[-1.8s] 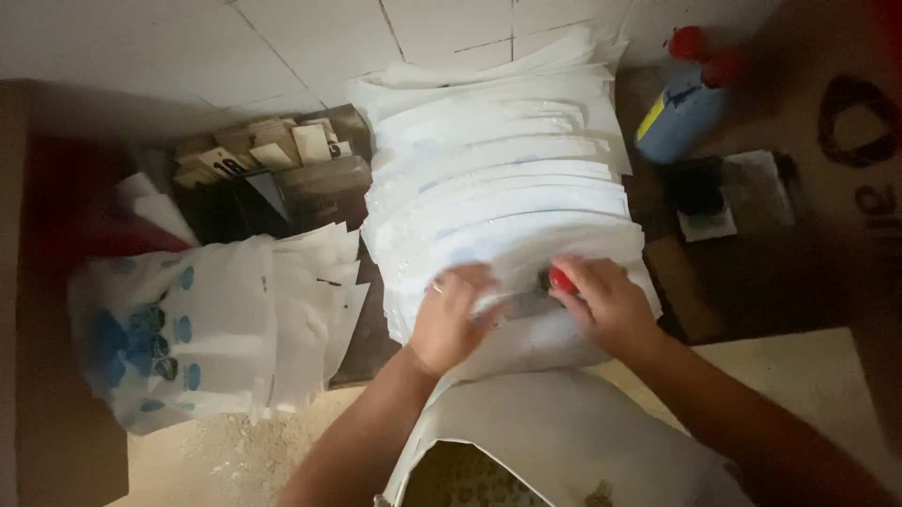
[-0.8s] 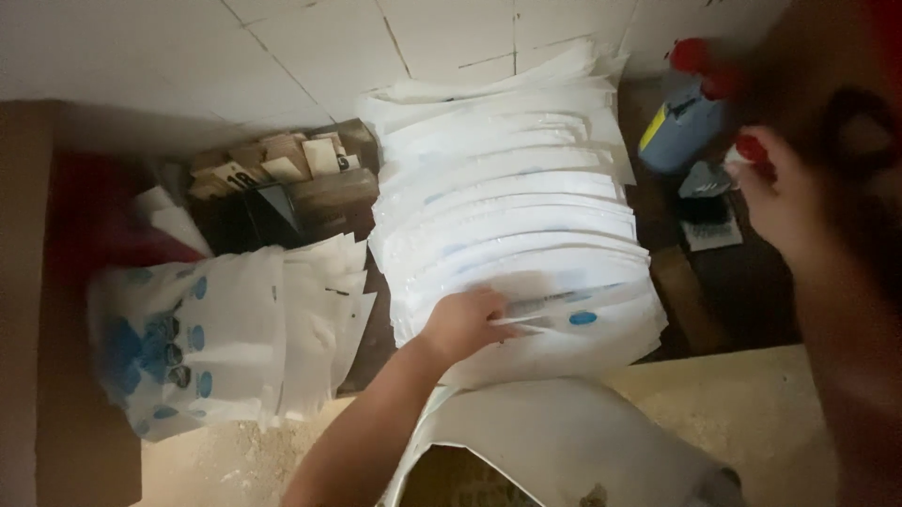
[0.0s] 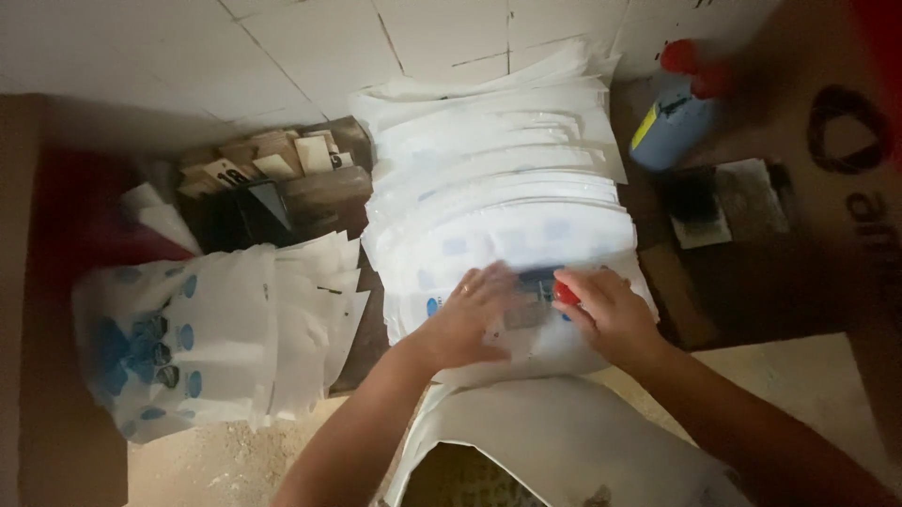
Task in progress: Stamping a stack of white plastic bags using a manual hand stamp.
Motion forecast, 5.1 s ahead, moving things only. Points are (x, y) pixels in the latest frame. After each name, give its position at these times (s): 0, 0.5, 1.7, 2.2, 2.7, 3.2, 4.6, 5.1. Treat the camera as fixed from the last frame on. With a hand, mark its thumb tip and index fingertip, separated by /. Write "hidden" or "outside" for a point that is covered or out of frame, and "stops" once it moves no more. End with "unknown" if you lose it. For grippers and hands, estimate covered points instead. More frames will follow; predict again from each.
hand stamp with red and white handle: (555, 292) (646, 275) (585, 302) (639, 219) (709, 178) (710, 160) (663, 281) (556, 294)
white plastic bag with blue print: hidden hidden hidden hidden (531, 307) (523, 295) (515, 289) hidden
left hand: (508, 347)/(519, 286) (491, 313)/(494, 305) (486, 276)/(479, 280) (487, 354)/(503, 335) (460, 279)/(461, 278) (493, 325)/(474, 257) (497, 328)/(480, 329) (512, 345)/(521, 321)
right hand: (563, 300)/(559, 268) (661, 288)/(676, 245) (595, 310)/(598, 281) (655, 229)/(664, 190) (720, 185)/(729, 148) (722, 166)/(729, 129) (681, 295)/(701, 251) (561, 305)/(560, 274)

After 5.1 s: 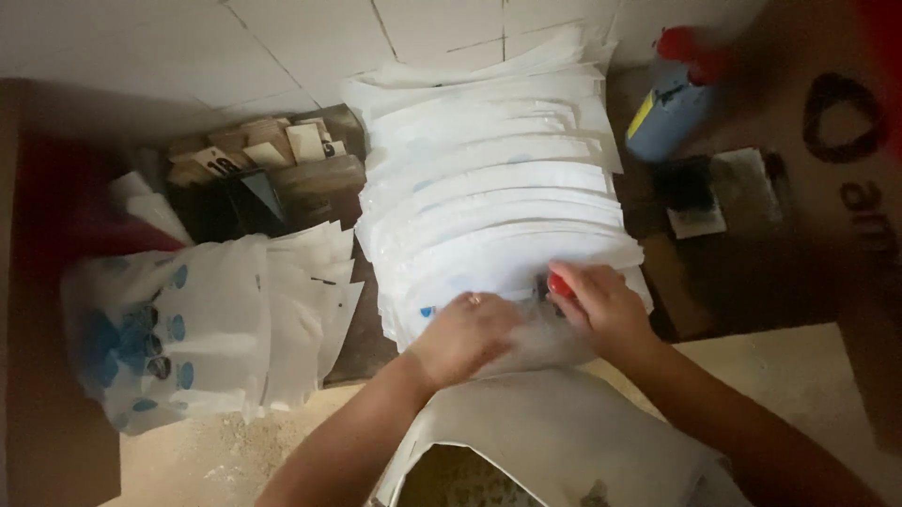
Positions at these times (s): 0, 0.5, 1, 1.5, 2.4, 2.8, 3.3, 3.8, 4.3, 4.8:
hand stamp with red and white handle: (552, 286) (639, 260) (622, 291) (626, 284) (706, 165) (701, 170) (706, 152) (635, 251) (615, 253) (554, 297)
left hand: (508, 337)/(517, 314) (474, 324)/(468, 324) (484, 314)/(479, 318) (491, 315)/(480, 311) (482, 330)/(492, 325) (449, 260)/(452, 269) (505, 338)/(499, 276) (495, 360)/(501, 328) (489, 343)/(489, 336) (504, 331)/(503, 316)
right hand: (557, 298)/(556, 266) (660, 271)/(672, 233) (638, 306)/(649, 266) (636, 298)/(650, 264) (712, 174)/(742, 129) (705, 176)/(722, 135) (705, 161)/(723, 120) (666, 258)/(668, 215) (623, 268)/(641, 226) (559, 301)/(555, 276)

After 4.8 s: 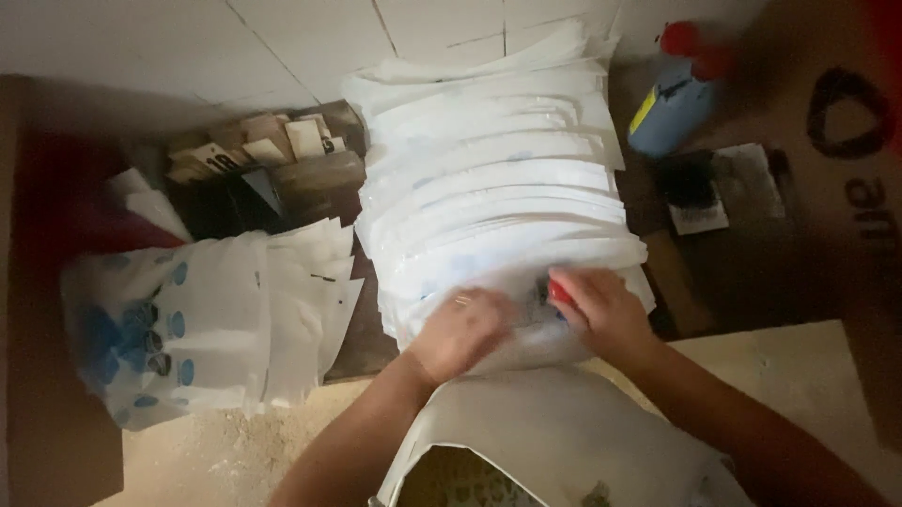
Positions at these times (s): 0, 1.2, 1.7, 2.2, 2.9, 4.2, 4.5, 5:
hand stamp with red and white handle: (554, 292) (637, 244) (610, 296) (573, 261) (703, 171) (656, 256) (663, 278) (674, 282)
white plastic bag with blue print: hidden hidden hidden hidden (521, 304) (509, 286) stops
left hand: (503, 326)/(502, 312) (490, 343)/(492, 341) (486, 305)/(461, 305) (508, 381)/(519, 334) (470, 279)/(466, 280) (470, 352)/(451, 350) (473, 335)/(471, 339) (491, 337)/(469, 333)
right hand: (558, 296)/(555, 271) (649, 244)/(666, 202) (617, 309)/(625, 271) (581, 263)/(589, 225) (708, 177)/(722, 136) (673, 261)/(698, 212) (678, 289)/(704, 243) (687, 294)/(713, 249)

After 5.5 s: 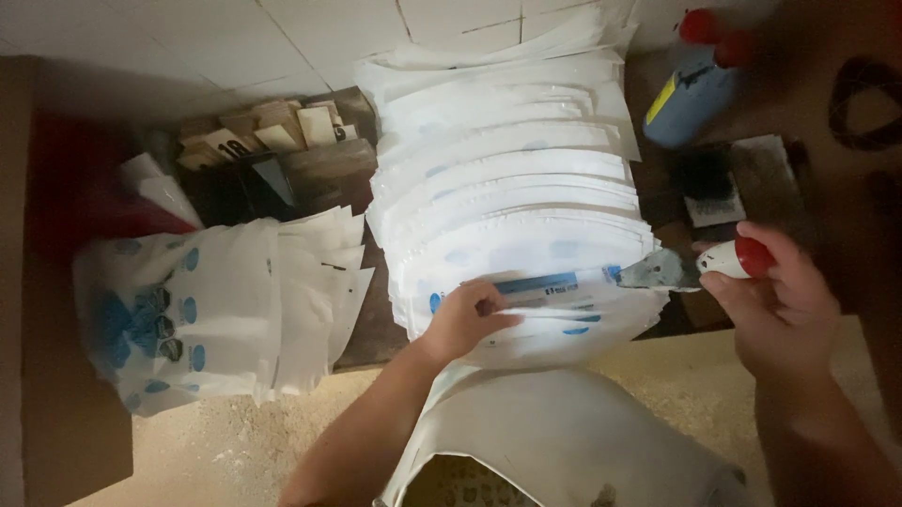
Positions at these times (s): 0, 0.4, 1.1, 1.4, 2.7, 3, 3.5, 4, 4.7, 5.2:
hand stamp with red and white handle: (696, 265) (643, 276) (641, 204) (760, 142) (568, 297) (656, 268) (638, 323) (576, 286) (568, 304) (714, 204)
left hand: (518, 318)/(489, 318) (508, 287)/(486, 305) (512, 355)/(537, 327) (491, 299)/(492, 292) (499, 368)/(509, 335) (488, 334)/(485, 329) (486, 304)/(466, 320) (492, 369)/(511, 349) (462, 228)/(460, 221) (495, 356)/(502, 364)
right hand: (707, 279)/(740, 232) (654, 288)/(670, 247) (655, 204)/(667, 161) (769, 148)/(789, 103) (572, 307)/(574, 284) (664, 292)/(698, 251) (654, 339)/(674, 303) (586, 290)/(593, 255) (561, 317)/(566, 284) (721, 213)/(747, 171)

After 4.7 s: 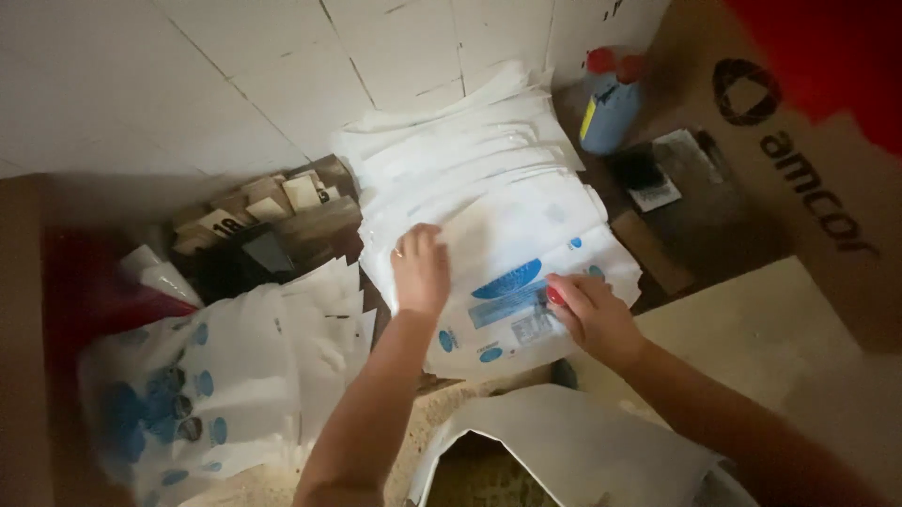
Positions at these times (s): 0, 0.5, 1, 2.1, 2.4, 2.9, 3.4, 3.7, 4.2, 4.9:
hand stamp with red and white handle: (554, 296) (644, 185) (644, 151) (558, 281) (576, 233) (582, 261) (581, 233) (623, 223) (638, 239) (553, 261)
left hand: (448, 254)/(445, 249) (502, 356)/(509, 361) (498, 364)/(506, 355) (499, 298)/(490, 292) (515, 364)/(524, 338) (461, 260)/(454, 256) (530, 347)/(525, 320) (507, 330)/(509, 324) (505, 323)/(503, 327) (521, 318)/(500, 269)
right hand: (550, 308)/(548, 279) (651, 191)/(660, 156) (654, 155)/(655, 122) (560, 291)/(551, 262) (587, 235)/(587, 201) (590, 274)/(590, 239) (591, 229)/(594, 196) (637, 222)/(637, 186) (654, 244)/(655, 206) (562, 266)/(553, 236)

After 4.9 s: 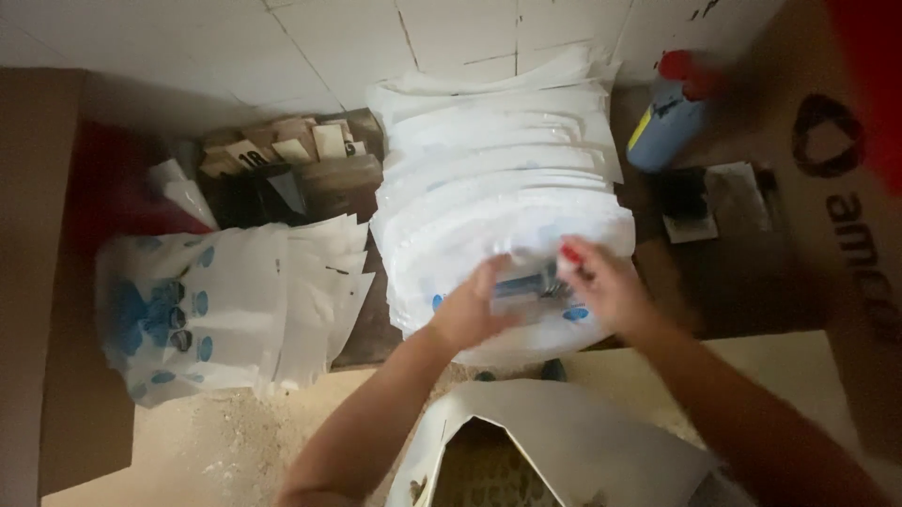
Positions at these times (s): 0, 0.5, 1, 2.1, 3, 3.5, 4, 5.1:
hand stamp with red and white handle: (561, 269) (728, 160) (698, 167) (643, 199) (696, 163) (547, 267) (608, 244) (712, 157)
left hand: (514, 317)/(505, 264) (499, 365)/(525, 317) (499, 314)/(498, 318) (494, 327)/(499, 306) (501, 320)/(500, 264) (500, 330)/(502, 294) (496, 297)/(494, 292) (502, 300)/(499, 299)
right hand: (569, 276)/(568, 244) (735, 169)/(751, 130) (709, 167)/(718, 134) (655, 211)/(680, 171) (705, 171)/(713, 136) (552, 278)/(551, 249) (622, 260)/(641, 215) (724, 164)/(745, 124)

